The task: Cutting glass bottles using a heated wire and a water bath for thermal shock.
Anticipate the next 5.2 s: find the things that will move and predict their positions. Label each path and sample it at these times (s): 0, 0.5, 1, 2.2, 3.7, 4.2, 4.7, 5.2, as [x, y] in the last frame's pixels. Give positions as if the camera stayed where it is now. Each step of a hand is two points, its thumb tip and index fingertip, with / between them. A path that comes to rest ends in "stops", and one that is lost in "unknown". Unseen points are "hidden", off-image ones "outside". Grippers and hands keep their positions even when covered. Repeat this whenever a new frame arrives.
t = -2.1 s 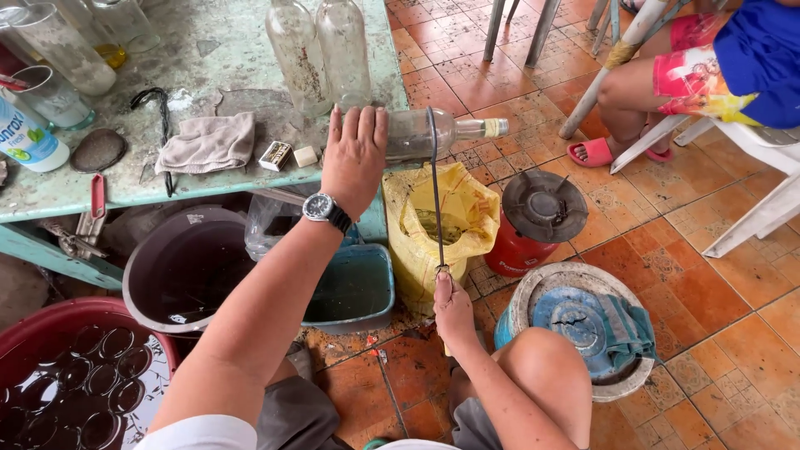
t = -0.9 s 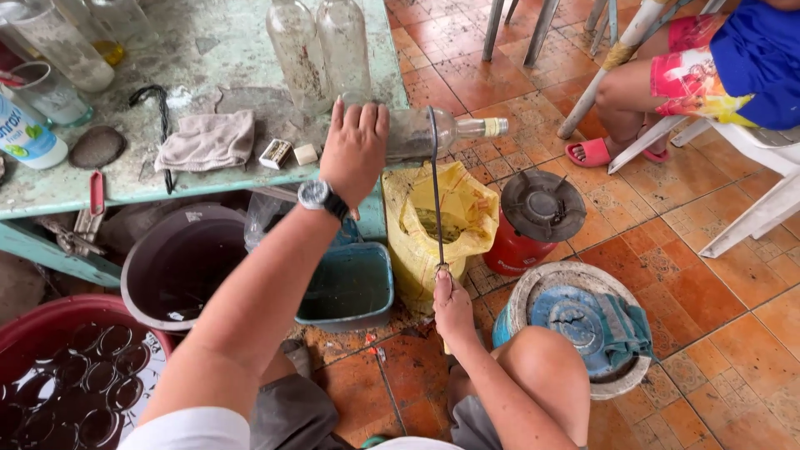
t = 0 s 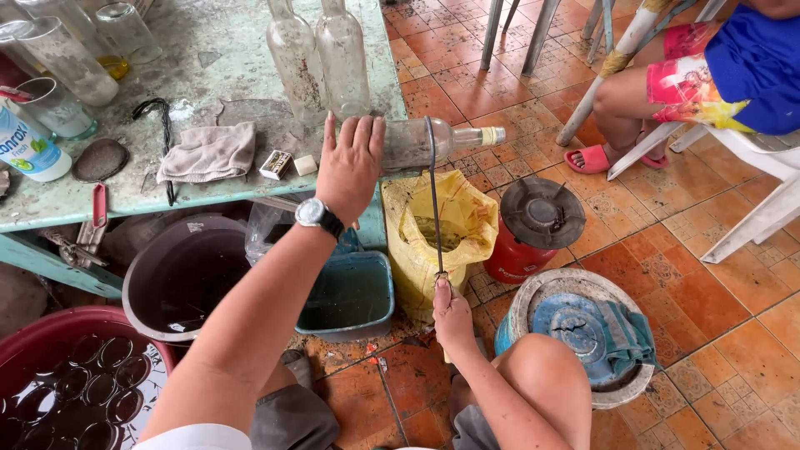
clear glass bottle: [404, 143] [404, 144] [404, 143] [403, 145] [401, 147] [403, 145] [400, 147] [387, 151]
left hand: [376, 181]/[378, 124] [374, 166]/[379, 123] [375, 173]/[377, 126] [373, 163]/[376, 126] [378, 172]/[373, 125] [379, 175]/[367, 129] [371, 177]/[368, 127] [372, 182]/[370, 127]

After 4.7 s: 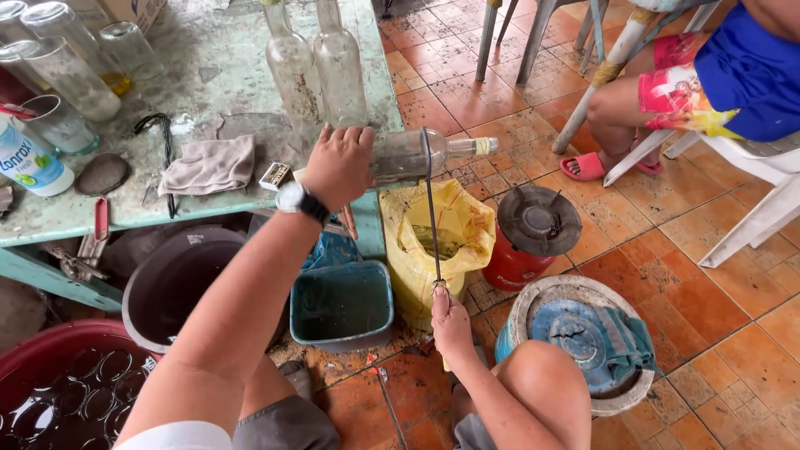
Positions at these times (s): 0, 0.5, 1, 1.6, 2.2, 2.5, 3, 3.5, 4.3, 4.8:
metal wire loop tool with wooden handle: [435, 246] [435, 248] [437, 251] [533, 206] [589, 282] [571, 278] [563, 283] [561, 281] [558, 280] [553, 278]
left hand: [369, 185]/[366, 136] [370, 190]/[368, 136] [365, 186]/[365, 139] [380, 184]/[371, 123] [447, 264]/[458, 236] [399, 294]/[407, 270] [344, 285]/[341, 256] [333, 289]/[329, 258] stops
right hand: [440, 289]/[433, 316] [441, 292]/[432, 316] [442, 291]/[429, 320] [529, 269]/[502, 282] [583, 321]/[598, 321] [575, 317]/[588, 317] [567, 322]/[582, 321] [564, 323]/[581, 318] [555, 324]/[573, 316] [546, 305]/[568, 293]

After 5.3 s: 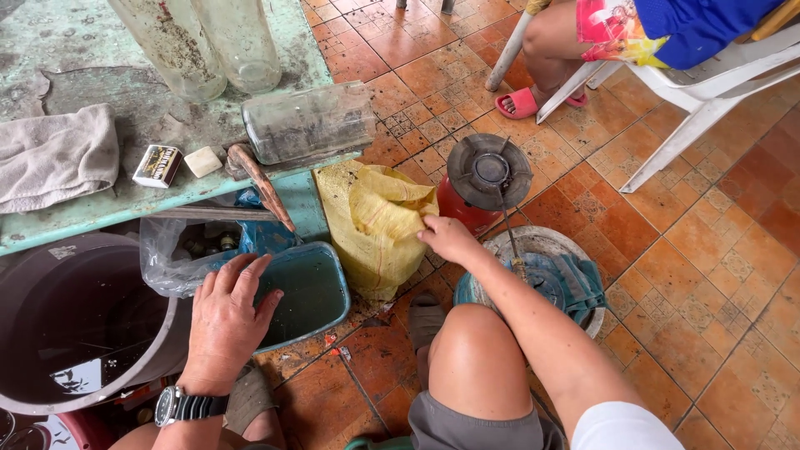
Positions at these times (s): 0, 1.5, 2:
yellow woven sack: [375, 225] [383, 204] [396, 213]
left hand: [276, 293]/[266, 256] [279, 281]/[270, 245] [294, 241]/[283, 222]
right hand: [419, 233]/[427, 241] [403, 122]/[405, 105] [369, 336]/[367, 327]

